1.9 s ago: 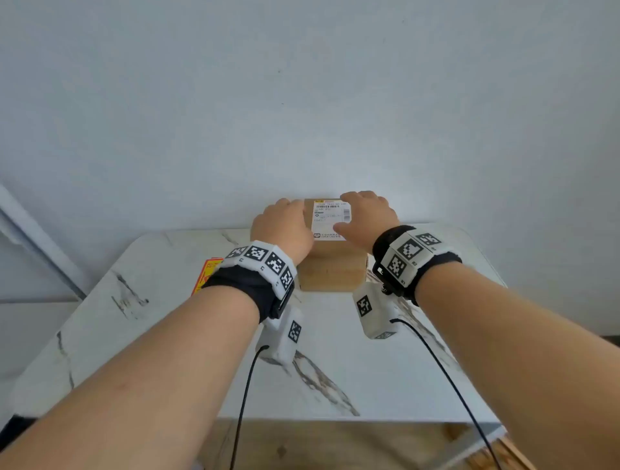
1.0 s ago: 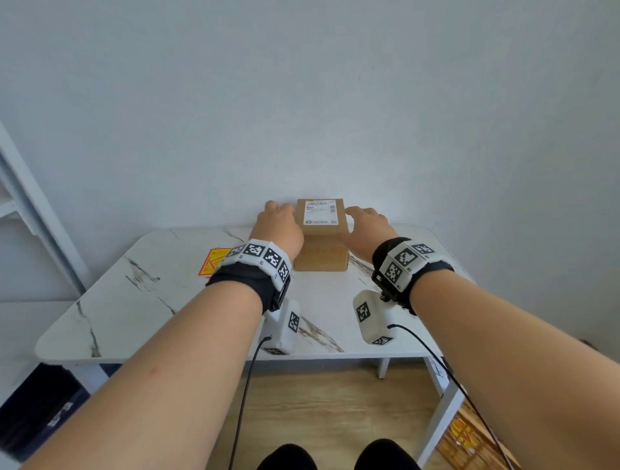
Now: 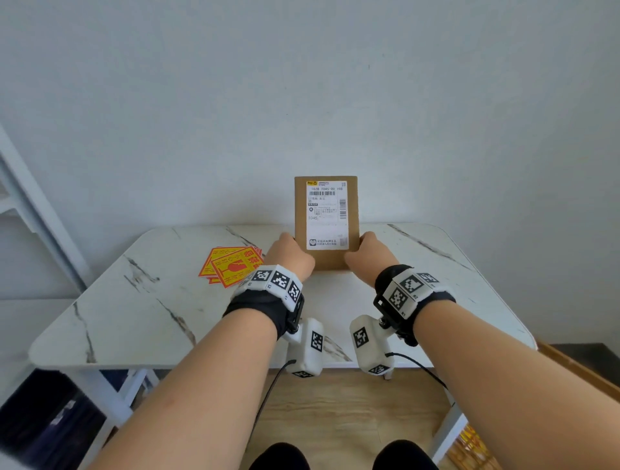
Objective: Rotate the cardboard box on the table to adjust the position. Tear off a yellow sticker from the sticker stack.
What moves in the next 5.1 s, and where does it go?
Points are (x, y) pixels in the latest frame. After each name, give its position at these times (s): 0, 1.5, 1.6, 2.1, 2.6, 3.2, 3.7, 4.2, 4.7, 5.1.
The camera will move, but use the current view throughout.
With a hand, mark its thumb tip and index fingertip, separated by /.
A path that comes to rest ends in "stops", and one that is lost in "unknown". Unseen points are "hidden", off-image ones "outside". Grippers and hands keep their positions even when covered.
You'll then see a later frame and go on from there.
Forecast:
brown cardboard box: (326, 221) (355, 239) stops
yellow fragile sticker: (237, 266) (237, 266) (237, 266) (233, 265) (229, 259) (283, 307) (316, 340) (312, 327) stops
left hand: (304, 261)/(297, 250) (220, 283)/(220, 272) (219, 285)/(218, 268) (210, 281)/(222, 278) (207, 281)/(217, 276) (242, 288)/(246, 287) (295, 326)/(296, 327) stops
right hand: (352, 257)/(356, 248) (263, 275)/(272, 281) (260, 271)/(268, 276) (251, 275)/(260, 274) (261, 252)/(254, 243) (310, 269)/(284, 262) (323, 327)/(317, 324) (314, 334)/(308, 335) (310, 333)/(308, 336) (302, 335)/(301, 337)

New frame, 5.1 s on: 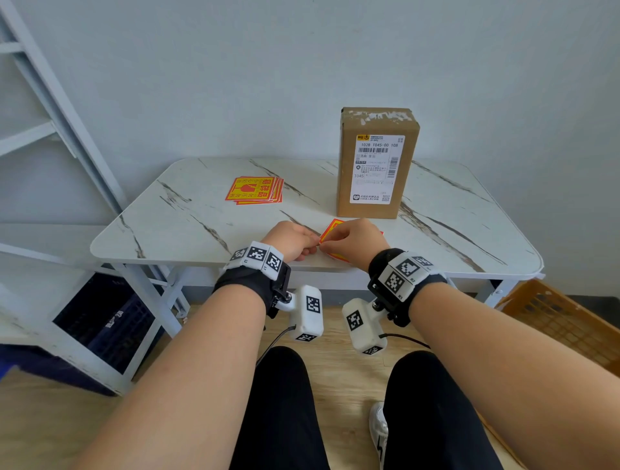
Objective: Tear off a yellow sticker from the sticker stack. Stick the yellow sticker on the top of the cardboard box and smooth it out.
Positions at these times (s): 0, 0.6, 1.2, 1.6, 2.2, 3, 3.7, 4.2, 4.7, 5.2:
yellow fragile sticker: (331, 234) (332, 241) (338, 242) (321, 216) (322, 201) (314, 200) (330, 208) (345, 139) (383, 92) (381, 100)
translucent sticker backing paper: hidden hidden (319, 236) (283, 222) (245, 222) (274, 222) hidden hidden hidden hidden
left hand: (318, 236)/(318, 240) (319, 235)/(320, 240) (304, 233)/(306, 243) (260, 224)/(263, 239) (215, 227)/(210, 230) (273, 204)/(277, 197) (308, 200)/(311, 198) (318, 147)/(316, 150) (352, 109)/(351, 103) (359, 104)/(335, 93)
right hand: (323, 243)/(322, 245) (326, 241)/(325, 246) (342, 225)/(339, 231) (352, 210)/(344, 211) (358, 184)/(354, 188) (334, 186)/(323, 189) (338, 178)/(333, 184) (372, 156)/(375, 149) (411, 106)/(419, 94) (414, 105)/(419, 91)

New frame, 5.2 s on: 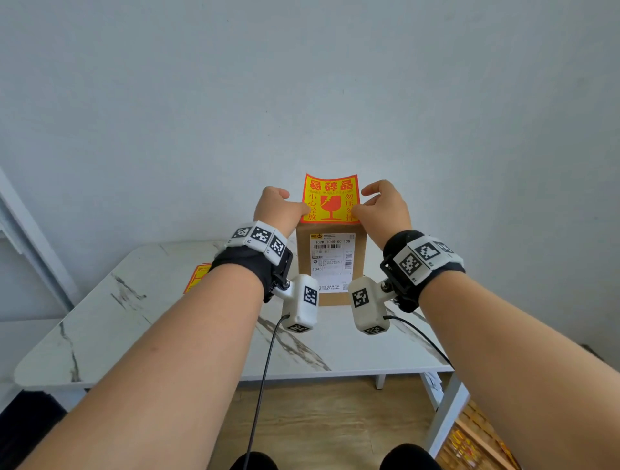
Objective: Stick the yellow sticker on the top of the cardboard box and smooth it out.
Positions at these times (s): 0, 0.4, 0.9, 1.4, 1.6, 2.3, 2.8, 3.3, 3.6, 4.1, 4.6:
yellow fragile sticker: (330, 200) (330, 208) (331, 209) (332, 212) (331, 213) (331, 220) stops
left hand: (309, 206)/(287, 194) (307, 212)/(293, 195) (310, 215)/(298, 196) (306, 212)/(320, 204) (306, 214)/(325, 205) (315, 212)/(319, 204) (316, 214)/(313, 203) (311, 212)/(317, 210) (310, 211)/(309, 207) (315, 223)/(309, 207) (323, 232)/(307, 209)
right hand: (360, 205)/(363, 192) (357, 209)/(362, 193) (353, 214)/(360, 194) (349, 214)/(361, 194) (352, 214)/(340, 207) (355, 210)/(341, 204) (336, 209)/(317, 207) (340, 215)/(334, 219) (341, 210)/(337, 215) (340, 222)/(339, 214) (340, 232)/(342, 214)

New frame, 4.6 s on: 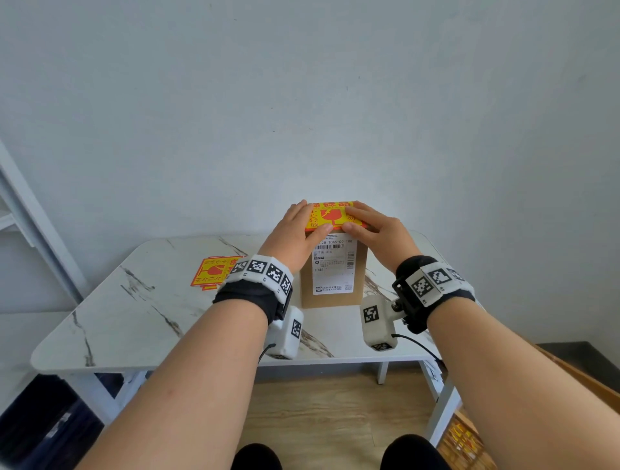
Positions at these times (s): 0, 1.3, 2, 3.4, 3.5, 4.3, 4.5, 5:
brown cardboard box: (333, 255) (333, 255) (333, 239) (330, 262) (330, 262) (330, 266) (331, 266) (332, 244)
yellow fragile sticker: (332, 215) (332, 216) (332, 230) (333, 296) (333, 297) (333, 294) (334, 293) (333, 244)
left hand: (327, 225)/(311, 202) (320, 223)/(309, 201) (323, 235)/(302, 191) (331, 271)/(323, 268) (328, 269)/(322, 265) (315, 278)/(314, 260) (305, 271)/(305, 256) (312, 257)/(301, 247)
right hand: (344, 224)/(346, 208) (356, 230)/(351, 212) (360, 222)/(349, 193) (343, 271)/(346, 265) (345, 270)/(346, 264) (356, 285)/(354, 259) (362, 289)/(365, 252) (361, 251)/(366, 242)

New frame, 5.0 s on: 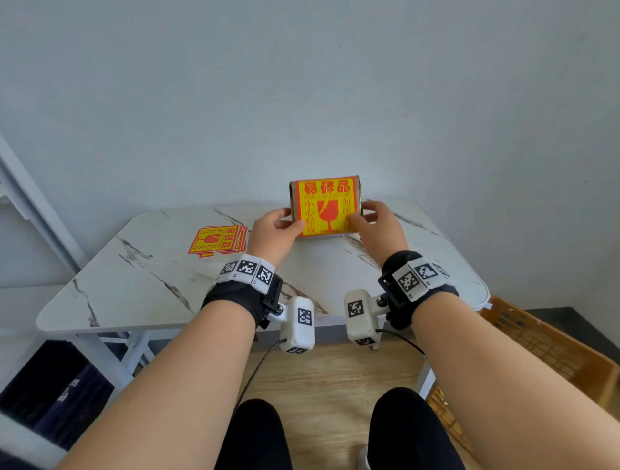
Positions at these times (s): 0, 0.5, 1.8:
brown cardboard box: (325, 206) (323, 207) (319, 182)
yellow fragile sticker: (326, 206) (322, 170) (318, 150)
left hand: (306, 219)/(295, 210) (304, 196)/(293, 184) (297, 193)/(294, 190)
right hand: (354, 212)/(359, 205) (349, 208)/(356, 194) (334, 202)/(337, 194)

